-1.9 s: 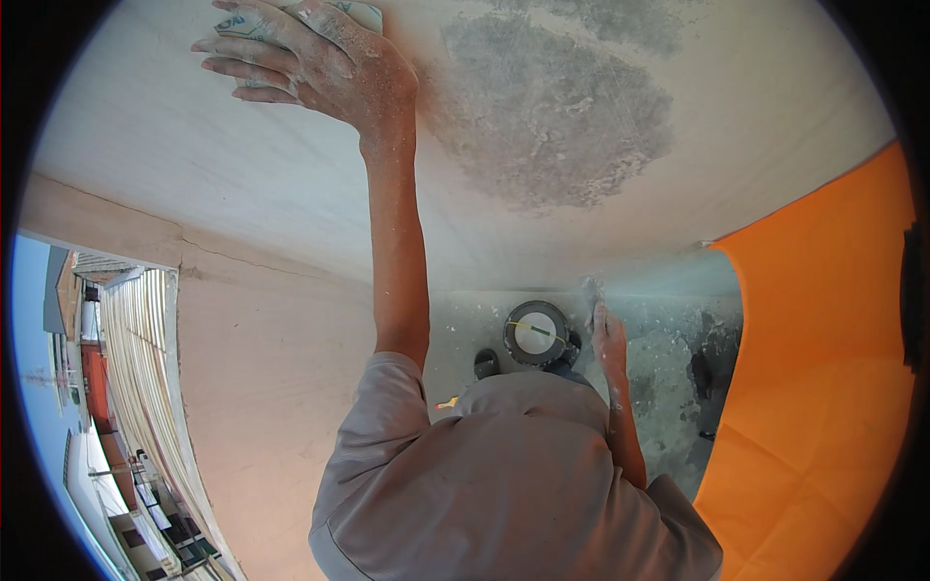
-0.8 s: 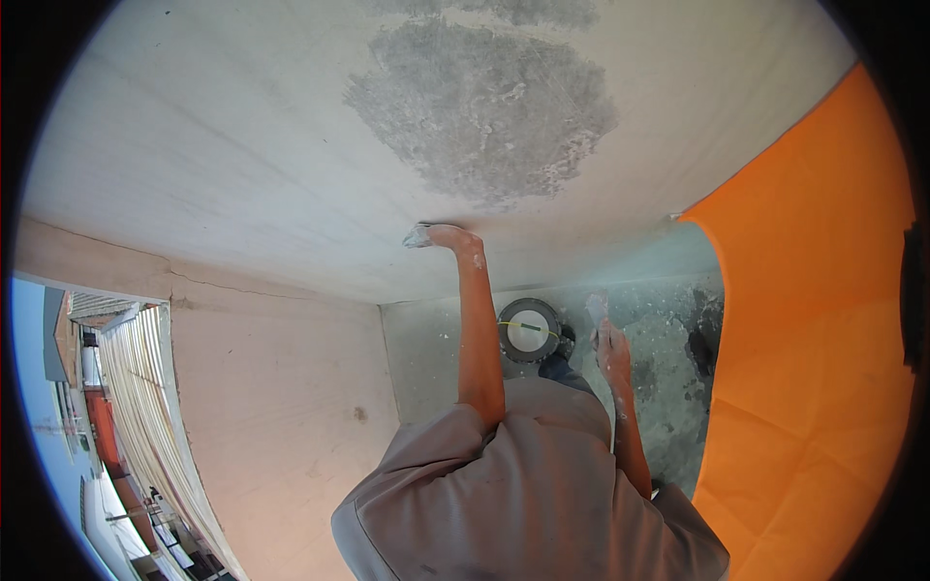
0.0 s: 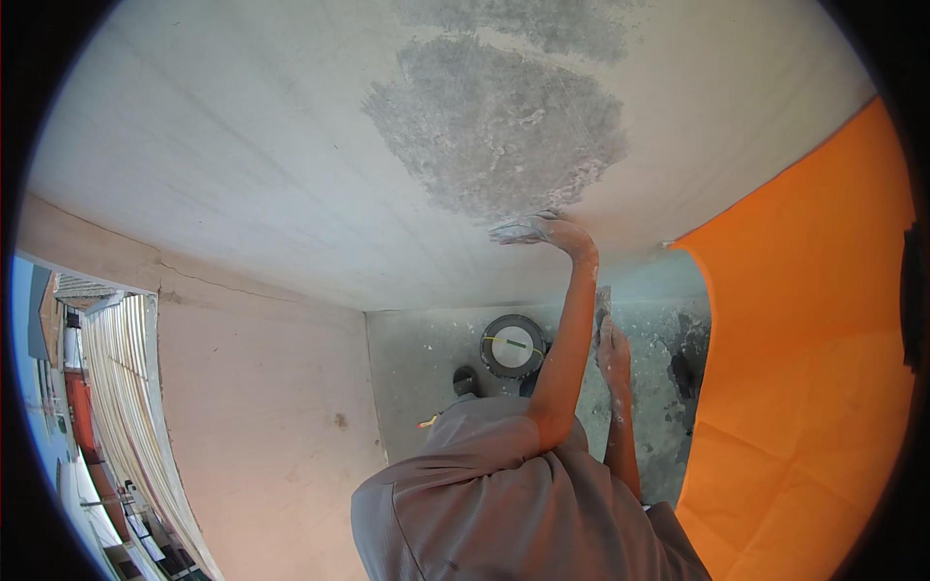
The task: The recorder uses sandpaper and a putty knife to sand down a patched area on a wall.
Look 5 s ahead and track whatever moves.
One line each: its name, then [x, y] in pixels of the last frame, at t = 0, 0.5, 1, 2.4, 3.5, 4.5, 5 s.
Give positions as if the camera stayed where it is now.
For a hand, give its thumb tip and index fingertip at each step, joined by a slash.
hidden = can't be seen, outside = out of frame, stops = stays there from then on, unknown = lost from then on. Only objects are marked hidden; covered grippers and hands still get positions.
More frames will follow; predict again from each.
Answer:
reddish-brown sandpaper: [526, 222] [417, 214] [553, 225] [435, 246] [393, 339] [432, 312] [442, 304]
putty knife: [603, 309] [603, 354] [597, 332] [555, 255] [512, 267] [472, 273] [482, 270]
left hand: [541, 207]/[514, 215] [428, 208]/[410, 224] [561, 216]/[538, 222] [445, 246]/[415, 238] [364, 302]/[396, 310] [400, 286]/[450, 277] [394, 283]/[454, 262]
right hand: [604, 317]/[594, 338] [609, 356]/[595, 376] [604, 339]/[591, 357] [555, 263]/[547, 282] [500, 277]/[495, 292] [449, 305]/[476, 296] [455, 299]/[475, 290]

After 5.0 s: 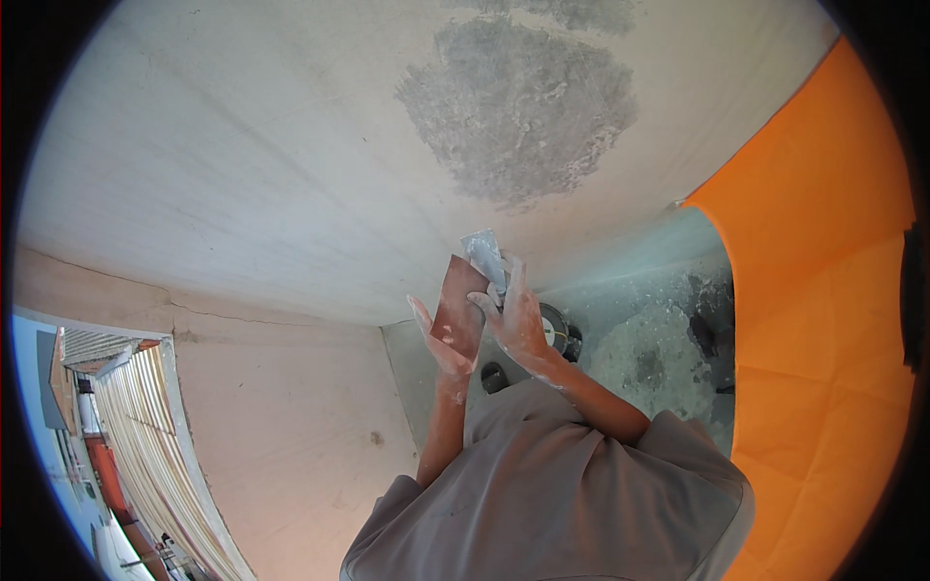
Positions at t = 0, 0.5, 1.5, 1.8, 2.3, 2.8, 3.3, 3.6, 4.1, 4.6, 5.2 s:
reddish-brown sandpaper: [461, 308] [453, 281] [422, 296] [449, 264] [468, 286] [445, 300] [457, 294] [429, 314] [427, 314] [415, 335] [424, 316]
putty knife: [491, 264] [468, 296] [547, 252] [539, 234] [540, 229] [534, 233] [532, 234] [519, 230] [518, 226] [543, 224] [539, 232]
left hand: [408, 299]/[462, 263] [380, 294]/[441, 230] [402, 289]/[418, 263] [452, 260]/[456, 241] [473, 270]/[480, 264] [445, 281]/[450, 275] [459, 280]/[463, 276] [428, 297]/[434, 291] [423, 296]/[429, 291] [406, 315]/[412, 309] [421, 296]/[429, 293]
right hand: [472, 300]/[489, 286] [463, 312]/[460, 281] [544, 254]/[542, 275] [535, 228]/[529, 241] [535, 228]/[540, 227] [532, 229]/[526, 225] [524, 228]/[519, 232] [523, 226]/[502, 237] [519, 222]/[502, 240] [538, 219]/[535, 223] [533, 230]/[537, 228]

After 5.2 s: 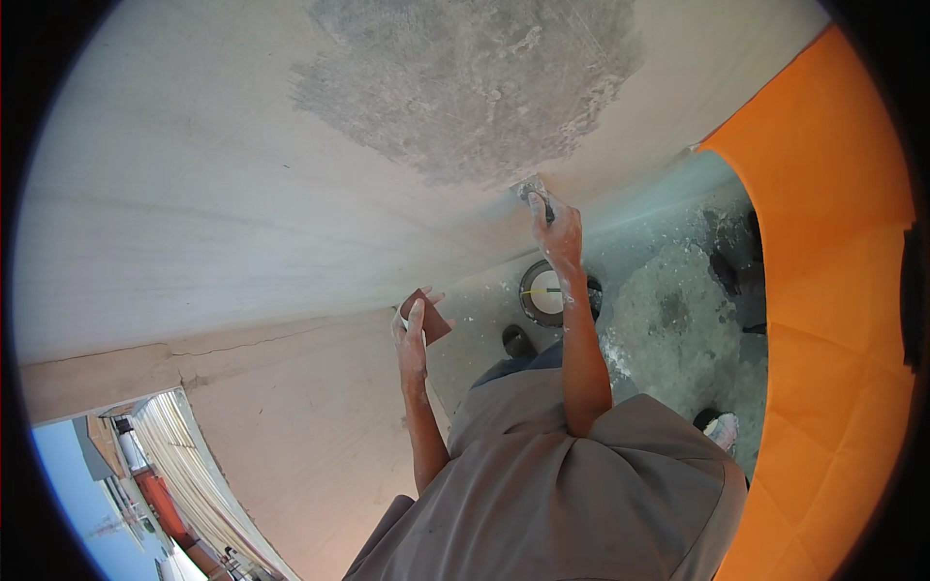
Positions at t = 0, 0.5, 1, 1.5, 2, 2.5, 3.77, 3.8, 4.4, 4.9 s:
reddish-brown sandpaper: [426, 317] [414, 321] [417, 322] [413, 336] [426, 324] [422, 325] [414, 344] [414, 342] [422, 345] [435, 335]
putty knife: [539, 199] [512, 210] [516, 210] [519, 212] [521, 211] [524, 207] [508, 209] [506, 207] [507, 199] [551, 191]
left hand: [418, 298]/[428, 288] [390, 302]/[417, 294] [394, 305]/[420, 296] [390, 320]/[417, 310] [407, 305]/[431, 299] [406, 305]/[426, 299] [397, 328]/[417, 318] [397, 329]/[417, 319] [406, 332]/[422, 320] [418, 322]/[436, 312]
right hand: [532, 199]/[536, 194] [518, 202]/[502, 222] [508, 207]/[502, 215] [514, 208]/[511, 215] [515, 205]/[513, 217] [523, 200]/[513, 222] [511, 205]/[505, 234] [511, 203]/[503, 233] [516, 191]/[499, 224] [554, 184]/[548, 213]

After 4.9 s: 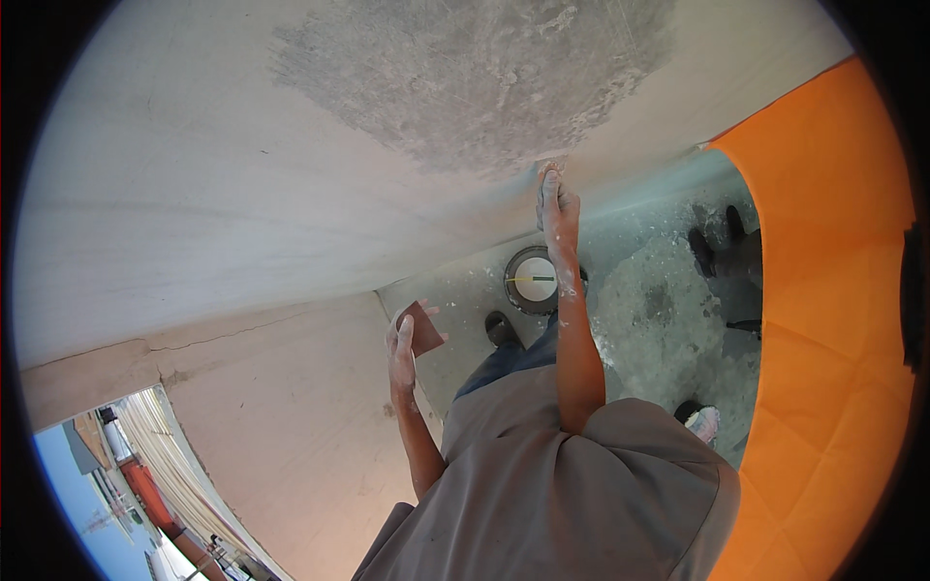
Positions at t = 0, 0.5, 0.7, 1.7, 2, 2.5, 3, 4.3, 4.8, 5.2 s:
reddish-brown sandpaper: [421, 330] [422, 332] [422, 332] [428, 347] [435, 377] [438, 365] [434, 359] [436, 332] [435, 324] [429, 305]
right hand: [551, 175]/[544, 205] [557, 171]/[538, 195] [554, 178]/[544, 195] [547, 174]/[540, 208] [548, 180]/[553, 194] [552, 178]/[560, 185] [539, 179]/[531, 211] [538, 180]/[537, 208] [548, 182]/[554, 185] [530, 184]/[524, 212]

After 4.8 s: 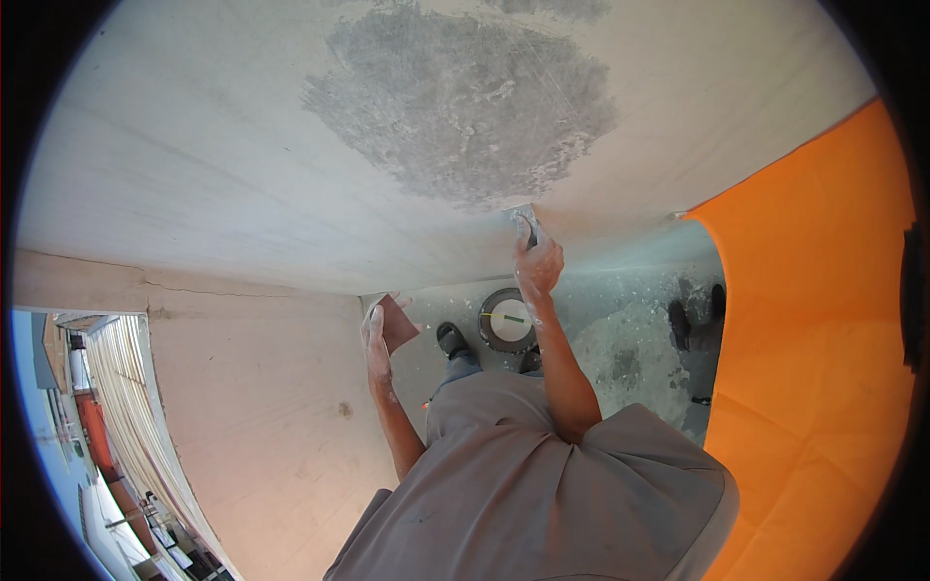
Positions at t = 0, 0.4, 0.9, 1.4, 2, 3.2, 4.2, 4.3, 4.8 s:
reddish-brown sandpaper: [395, 324] [393, 306] [385, 316] [374, 330] [364, 340] [409, 299] [420, 250] [412, 248] [414, 262]
putty knife: [527, 225] [510, 225] [524, 225] [522, 223] [506, 224] [512, 218] [516, 224] [503, 225] [515, 224]
left hand: [376, 305]/[395, 294] [376, 289]/[396, 279] [365, 299]/[385, 287] [354, 312]/[373, 299] [341, 323]/[360, 310] [401, 288]/[418, 274] [411, 237]/[432, 225] [402, 235]/[422, 222] [405, 250]/[425, 236]
right hand: [523, 222]/[530, 226] [509, 221]/[499, 245] [517, 218]/[515, 230] [516, 214]/[511, 238] [515, 214]/[505, 247] [510, 210]/[499, 238] [508, 220]/[513, 236] [502, 217]/[497, 243] [508, 218]/[504, 246]

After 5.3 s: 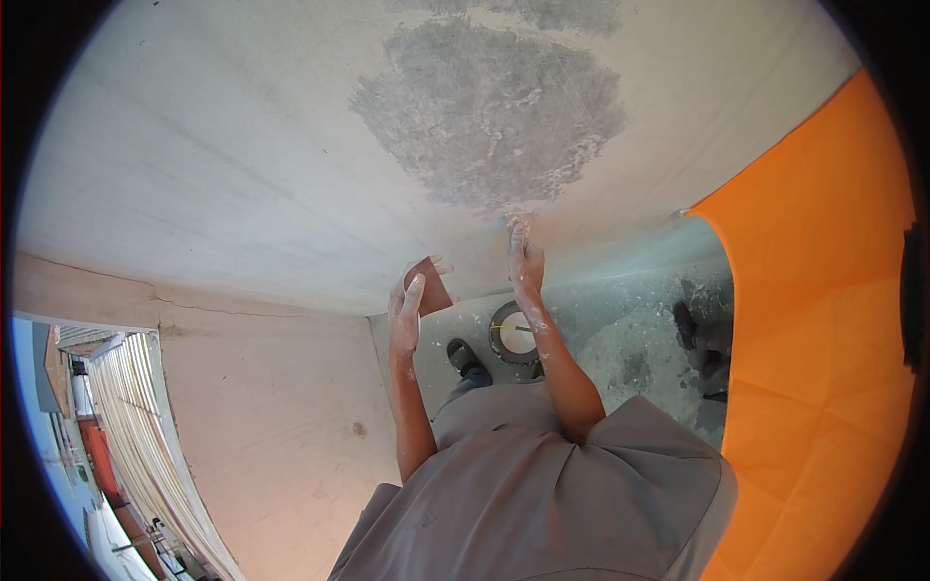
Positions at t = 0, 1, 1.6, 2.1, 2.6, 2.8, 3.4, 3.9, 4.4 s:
reddish-brown sandpaper: [429, 288] [424, 274] [444, 276] [424, 287] [429, 278] [418, 279] [425, 271] [417, 290] [408, 289]
putty knife: [519, 235] [509, 236] [521, 236] [518, 236] [524, 238] [515, 234] [538, 240] [540, 232] [546, 229]
left hand: [417, 273]/[436, 260] [414, 259]/[432, 246] [434, 262]/[451, 250] [407, 269]/[430, 257] [414, 259]/[437, 250] [398, 262]/[421, 251] [408, 252]/[432, 244] [397, 271]/[424, 261] [390, 271]/[414, 261]
right hand: [517, 227]/[508, 255] [511, 223]/[506, 252] [516, 228]/[519, 258] [517, 227]/[513, 252] [523, 231]/[519, 257] [520, 223]/[513, 254] [529, 228]/[526, 254] [533, 225]/[538, 243] [543, 226]/[553, 230]

